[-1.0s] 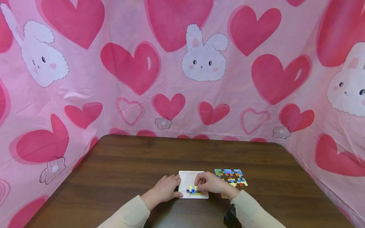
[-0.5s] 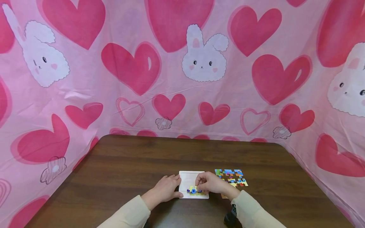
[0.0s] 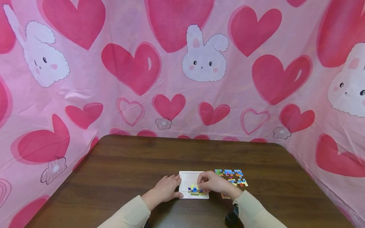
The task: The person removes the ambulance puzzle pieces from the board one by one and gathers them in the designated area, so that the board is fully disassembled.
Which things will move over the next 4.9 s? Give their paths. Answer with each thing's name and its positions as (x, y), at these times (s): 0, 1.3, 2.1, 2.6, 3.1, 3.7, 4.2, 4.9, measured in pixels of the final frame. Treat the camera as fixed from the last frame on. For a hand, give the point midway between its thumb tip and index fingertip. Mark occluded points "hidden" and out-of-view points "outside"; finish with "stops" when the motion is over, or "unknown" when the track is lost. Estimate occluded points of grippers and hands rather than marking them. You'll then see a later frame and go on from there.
yellow puzzle piece with blue wheel and side tab: (195, 189) (223, 184) (235, 191) (237, 194) stops
right hand: (198, 188) (227, 183) (239, 190) (241, 192) (241, 192) (240, 192) (225, 180) (208, 187)

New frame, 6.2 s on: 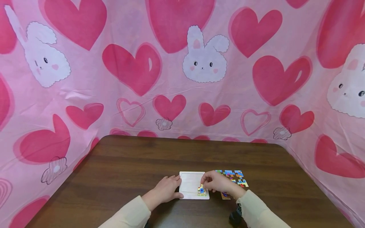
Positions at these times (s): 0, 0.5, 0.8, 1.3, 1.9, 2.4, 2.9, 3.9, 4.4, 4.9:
yellow corner puzzle piece with blue wheel: (202, 191) (202, 190) (202, 190) (202, 190) (205, 186) (216, 181) (230, 181) (244, 187) (249, 192) (250, 193)
right hand: (202, 189) (202, 188) (202, 188) (202, 188) (207, 184) (218, 180) (232, 178) (247, 183) (251, 188) (251, 190)

